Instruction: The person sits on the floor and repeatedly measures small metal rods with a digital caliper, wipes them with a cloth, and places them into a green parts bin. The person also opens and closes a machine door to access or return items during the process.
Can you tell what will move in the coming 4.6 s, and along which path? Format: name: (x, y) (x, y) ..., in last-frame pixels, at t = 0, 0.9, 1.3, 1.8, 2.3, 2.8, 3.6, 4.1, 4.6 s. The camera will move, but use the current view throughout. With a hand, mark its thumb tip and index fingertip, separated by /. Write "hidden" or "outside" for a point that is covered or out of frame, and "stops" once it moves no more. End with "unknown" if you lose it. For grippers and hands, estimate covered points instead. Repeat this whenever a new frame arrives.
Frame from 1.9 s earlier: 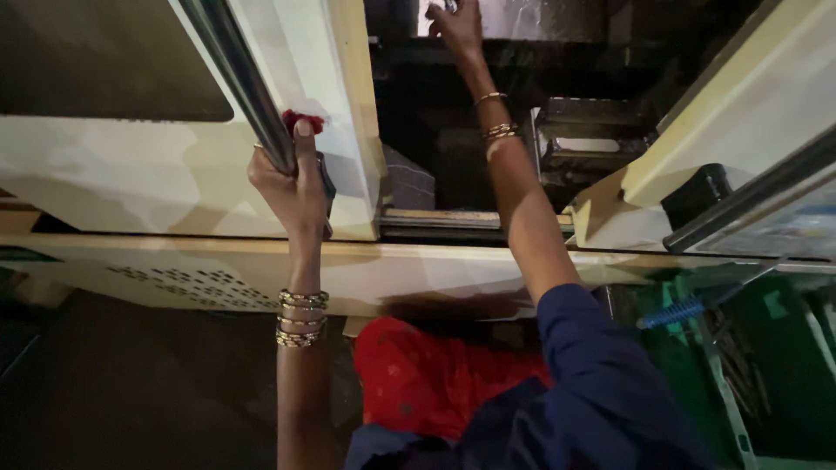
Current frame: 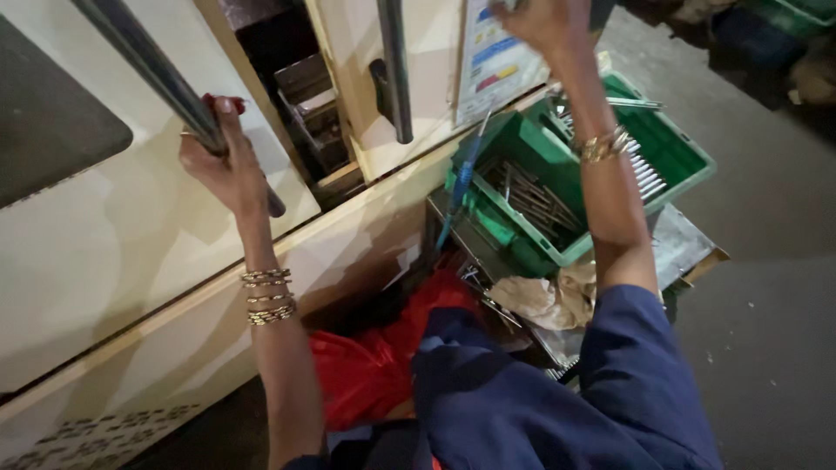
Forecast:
cream sliding machine door with window: (118, 183) (161, 157) (126, 216) stops
small shiny metal rod: hidden (379, 209) (374, 196) (353, 226) (346, 244) (353, 241) (363, 243) (351, 247) (353, 243)
left hand: (223, 101)/(234, 108) (312, 86)/(271, 72) (344, 218)/(307, 198) (357, 232)/(342, 222) (341, 250)/(328, 240) (352, 250)/(337, 231) (355, 257)/(343, 246) (350, 247)/(341, 233) (345, 249)/(332, 240)
right hand: (492, 27)/outside (398, 212)/(381, 199) (392, 202)/(378, 188) (370, 226)/(368, 211) (355, 239)/(351, 233) (365, 240)/(362, 235) (369, 245)/(365, 239) (363, 244)/(356, 239) (364, 237)/(364, 234)

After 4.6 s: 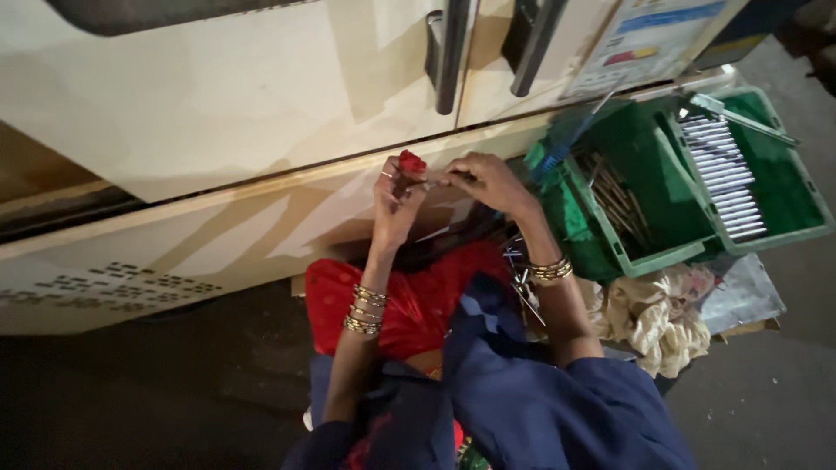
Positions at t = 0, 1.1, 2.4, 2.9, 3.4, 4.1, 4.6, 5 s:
small shiny metal rod: (435, 181) (425, 161) (438, 170) (442, 172) (440, 166) stops
left hand: (425, 185)/(416, 172) (432, 175)/(437, 168) (433, 190)/(411, 157) (441, 189)/(434, 173) (432, 190)/(427, 168) (438, 185)/(414, 156) (439, 181)/(434, 161) (432, 177)/(437, 164)
right hand: (447, 180)/(447, 176) (444, 162)/(443, 142) (447, 149)/(451, 122) (447, 156)/(455, 126) (434, 162)/(453, 123) (437, 173)/(433, 138) (446, 154)/(450, 125) (439, 166)/(444, 124)

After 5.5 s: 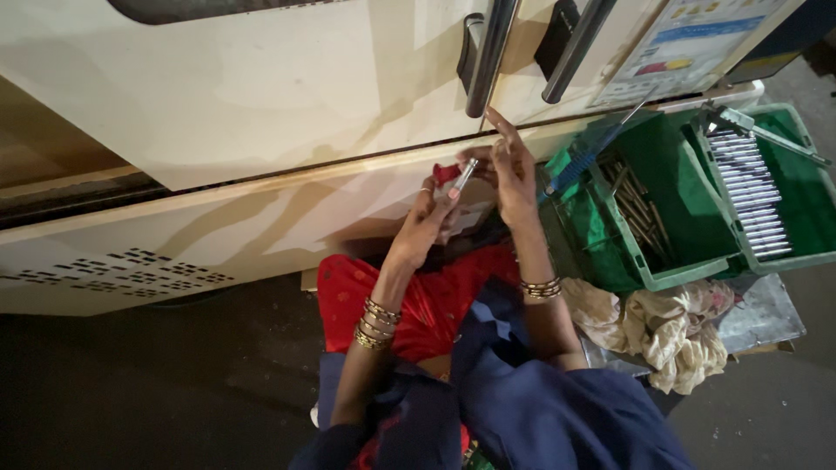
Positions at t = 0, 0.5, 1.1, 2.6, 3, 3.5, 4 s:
small shiny metal rod: (464, 176) (444, 181) (452, 164) (468, 152) (467, 156) (462, 164) (489, 157)
left hand: (452, 192)/(448, 182) (436, 196)/(420, 173) (444, 192)/(410, 156) (448, 187)/(426, 146) (445, 186)/(419, 146) (460, 189)/(429, 147) (466, 191)/(450, 167)
right hand: (490, 143)/(487, 112) (496, 147)/(499, 126) (450, 170)/(444, 164) (470, 172)/(453, 165) (456, 183)/(444, 166) (466, 166)/(461, 158) (503, 148)/(495, 136)

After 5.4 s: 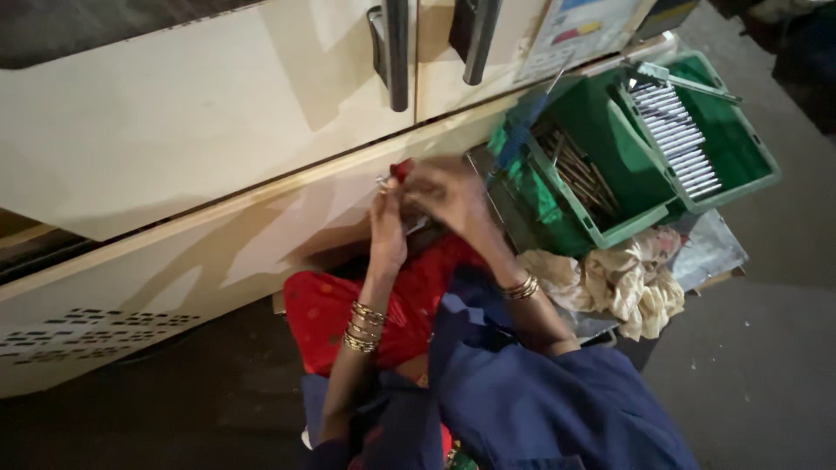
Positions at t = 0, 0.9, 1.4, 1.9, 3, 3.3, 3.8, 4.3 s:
small shiny metal rod: (389, 187) (216, 222) (163, 261) (172, 259) (188, 231) (185, 235) (172, 234) (201, 232)
blue-handled screwdriver-like tool: (519, 134) (318, 243) (225, 280) (225, 274) (362, 210) (350, 217) (307, 232) (286, 231)
left hand: (393, 183)/(414, 186) (173, 219)/(192, 216) (120, 261)/(138, 261) (126, 262)/(152, 261) (185, 222)/(176, 208) (182, 222)/(173, 200) (131, 237)/(144, 210) (175, 233)/(192, 211)
right hand: (419, 195)/(423, 164) (341, 263)/(331, 243) (256, 296)/(257, 273) (252, 291)/(264, 272) (378, 225)/(367, 205) (363, 244)/(355, 222) (328, 253)/(316, 235) (310, 249)/(300, 235)

